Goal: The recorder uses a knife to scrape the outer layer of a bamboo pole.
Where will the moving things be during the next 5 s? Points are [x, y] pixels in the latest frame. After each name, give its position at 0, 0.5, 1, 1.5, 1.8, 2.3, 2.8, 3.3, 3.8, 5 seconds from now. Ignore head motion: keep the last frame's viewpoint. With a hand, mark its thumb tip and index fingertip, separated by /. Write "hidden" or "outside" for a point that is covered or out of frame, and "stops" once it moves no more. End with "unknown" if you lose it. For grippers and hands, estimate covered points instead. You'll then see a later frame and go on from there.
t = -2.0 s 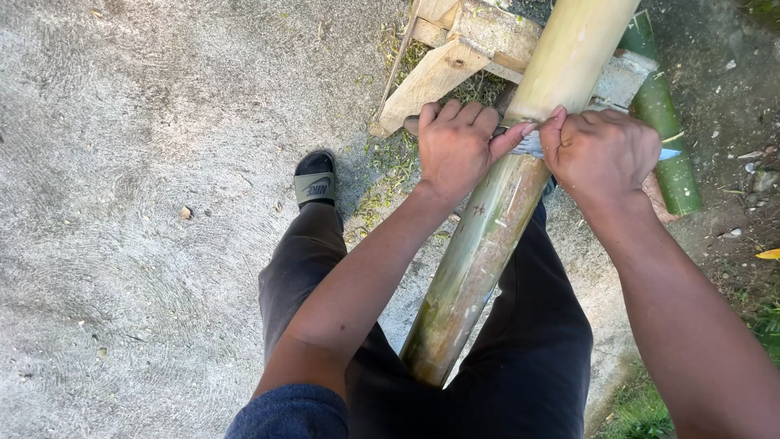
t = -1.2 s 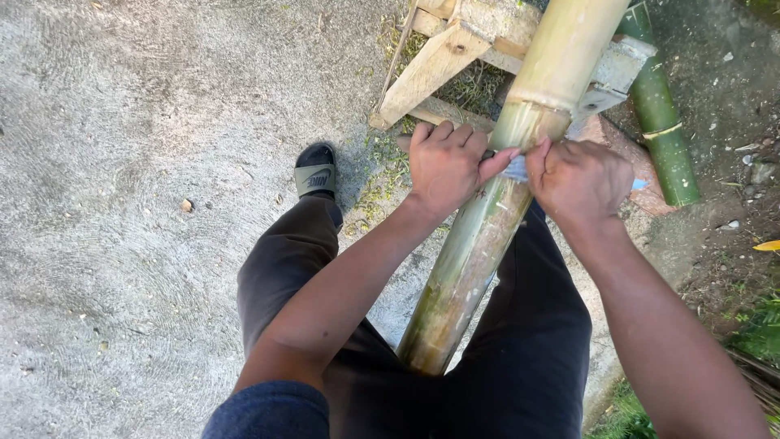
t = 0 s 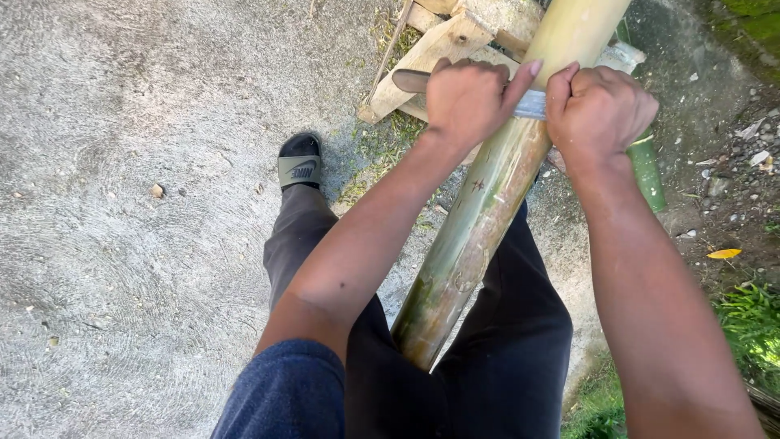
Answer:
large knife with dark wooden handle: [526, 102] [521, 117] [525, 115] [522, 114] [514, 144] [486, 203] [463, 243] [526, 110] [520, 119] [519, 123]
left hand: [533, 65]/[495, 97] [522, 79]/[495, 107] [526, 75]/[500, 108] [519, 75]/[494, 104] [511, 107]/[487, 136] [482, 173]/[458, 196] [464, 217]/[434, 233] [523, 74]/[499, 99] [514, 82]/[495, 109] [512, 88]/[490, 119]
right hand: [578, 70]/[575, 105] [572, 90]/[565, 123] [573, 84]/[568, 123] [572, 90]/[564, 120] [554, 116]/[555, 148] [520, 181]/[523, 207] [495, 229]/[499, 255] [578, 81]/[572, 117] [573, 86]/[565, 122] [571, 92]/[564, 127]

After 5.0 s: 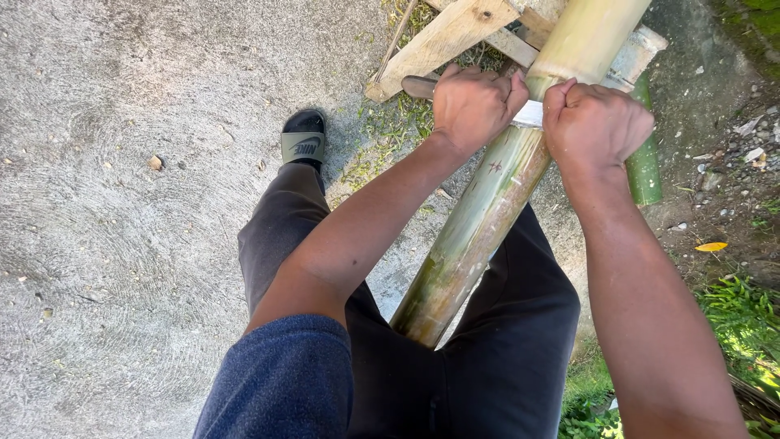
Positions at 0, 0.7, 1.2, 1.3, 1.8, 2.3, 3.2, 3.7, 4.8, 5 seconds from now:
large knife with dark wooden handle: [526, 112] [504, 146] [524, 104] [514, 119] [537, 84] [518, 136] [498, 158] [518, 104] [476, 195] [509, 143]
left hand: [523, 75]/[498, 106] [497, 112]/[473, 137] [524, 64]/[498, 94] [511, 81]/[484, 112] [537, 42]/[511, 71] [513, 97]/[487, 128] [493, 126]/[469, 151] [511, 70]/[494, 95] [472, 165]/[450, 189] [502, 108]/[479, 132]
right hand: [581, 83]/[570, 118] [542, 121]/[542, 154] [573, 76]/[566, 113] [557, 95]/[553, 128] [595, 65]/[582, 100] [559, 108]/[556, 143] [535, 137]/[537, 167] [571, 87]/[561, 109] [512, 171]/[519, 197] [552, 121]/[549, 151]

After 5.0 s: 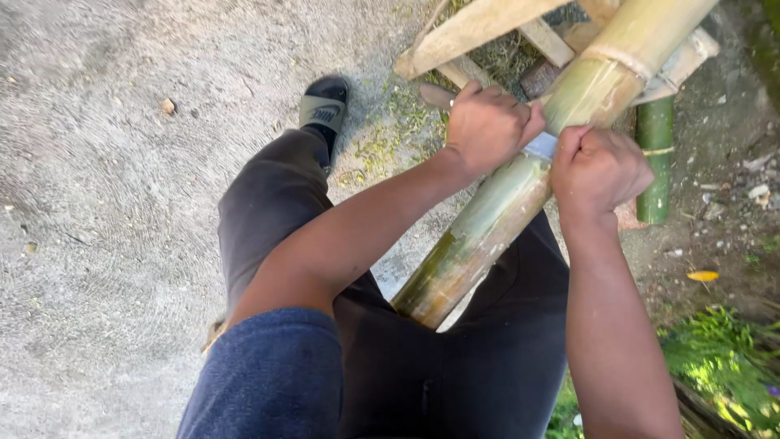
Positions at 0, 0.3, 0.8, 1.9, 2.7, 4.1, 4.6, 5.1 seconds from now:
large knife with dark wooden handle: [539, 144] [483, 217] [503, 193] [515, 167] [515, 185] [501, 193] [494, 211] [486, 237]
left hand: [539, 107]/[510, 128] [488, 180]/[458, 199] [506, 156]/[479, 174] [513, 138]/[488, 154] [513, 162]/[486, 178] [501, 166]/[477, 183] [492, 176]/[470, 195] [486, 205]/[461, 218]
right hand: [587, 127]/[578, 158] [528, 197]/[522, 229] [545, 171]/[543, 200] [558, 151]/[556, 178] [556, 170]/[556, 194] [542, 178]/[540, 202] [535, 197]/[530, 222] [527, 218]/[523, 244]

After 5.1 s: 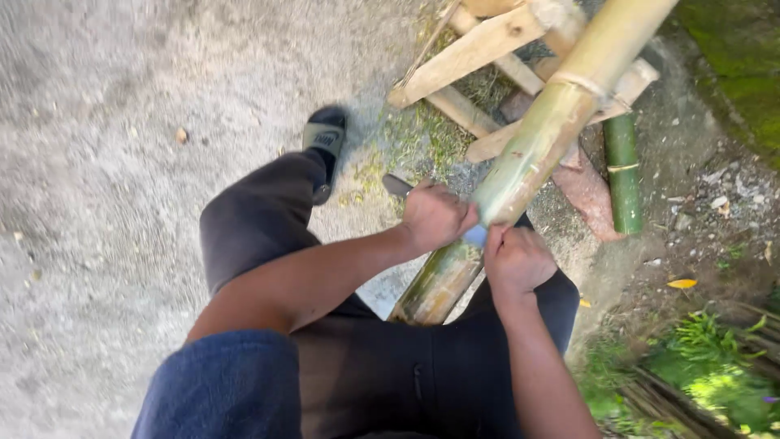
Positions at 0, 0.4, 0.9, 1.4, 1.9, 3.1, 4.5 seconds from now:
large knife with dark wooden handle: [474, 234] [486, 174] [501, 136] [503, 107] [516, 96] [514, 122] [562, 92]
left hand: [473, 205]/[451, 219] [487, 145]/[451, 174] [515, 119]/[475, 142] [503, 90]/[477, 117] [512, 102]/[511, 127] [510, 122]/[507, 123] [576, 45]/[538, 78]
right hand: [510, 214]/[508, 239] [577, 189]/[592, 187] [503, 176]/[533, 145] [528, 194]/[527, 201] [489, 174]/[473, 176] [505, 190]/[495, 201] [610, 70]/[599, 100]

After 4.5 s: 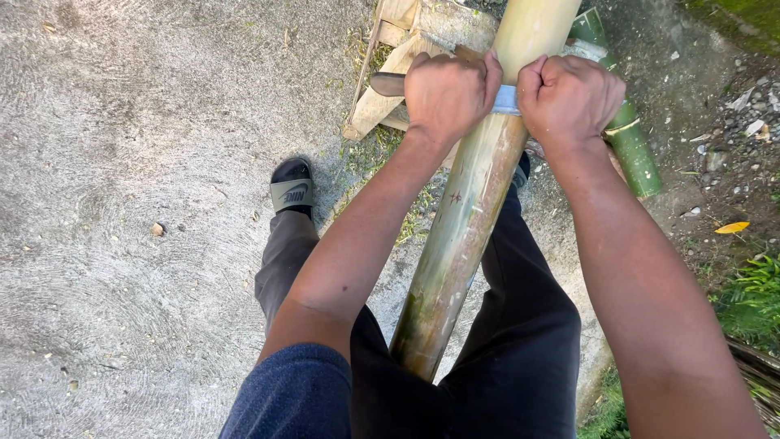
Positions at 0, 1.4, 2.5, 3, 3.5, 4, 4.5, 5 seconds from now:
large knife with dark wooden handle: [502, 99] [497, 114] [497, 127] [508, 107] [506, 110] [493, 141] [475, 181] [453, 248]
left hand: [494, 53]/[472, 94] [494, 77]/[469, 111] [493, 94]/[465, 128] [502, 72]/[472, 108] [501, 72]/[473, 108] [490, 108]/[463, 136] [467, 155]/[446, 185] [445, 223]/[426, 245]
right hand: [545, 60]/[547, 92] [535, 84]/[536, 112] [526, 96]/[532, 121] [540, 73]/[543, 103] [540, 81]/[539, 109] [521, 113]/[526, 135] [505, 152]/[507, 172] [480, 225]/[484, 239]

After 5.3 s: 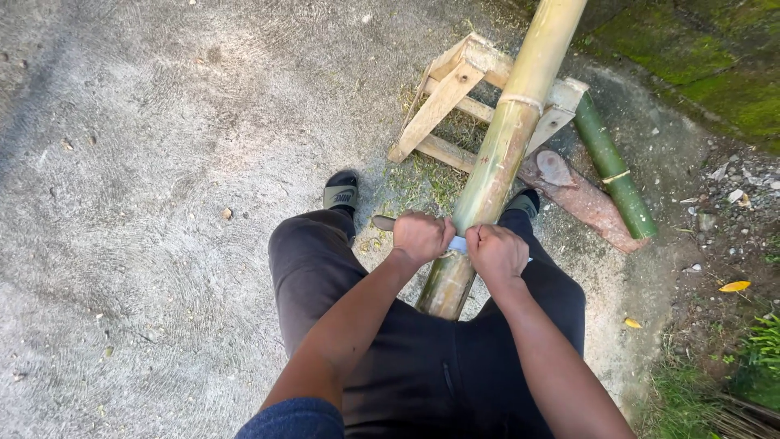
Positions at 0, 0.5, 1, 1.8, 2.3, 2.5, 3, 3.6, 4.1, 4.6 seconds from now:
large knife with dark wooden handle: [456, 243] [499, 143] [505, 111] [501, 122] [497, 125] [492, 139] [475, 178] [449, 250] [490, 140] [498, 116]
left hand: [451, 218]/[434, 238] [497, 116]/[474, 140] [505, 81]/[485, 106] [502, 93]/[481, 118] [497, 98]/[476, 123] [493, 110]/[473, 135] [473, 154]/[454, 177] [448, 223]/[428, 240] [488, 113]/[464, 137] [495, 89]/[478, 108]
right hand: [476, 224]/[479, 237] [516, 119]/[522, 140] [530, 92]/[528, 111] [524, 105]/[523, 124] [519, 107]/[518, 126] [514, 121]/[512, 144] [496, 161]/[495, 183] [469, 230]/[472, 248] [513, 117]/[515, 140] [527, 101]/[524, 116]

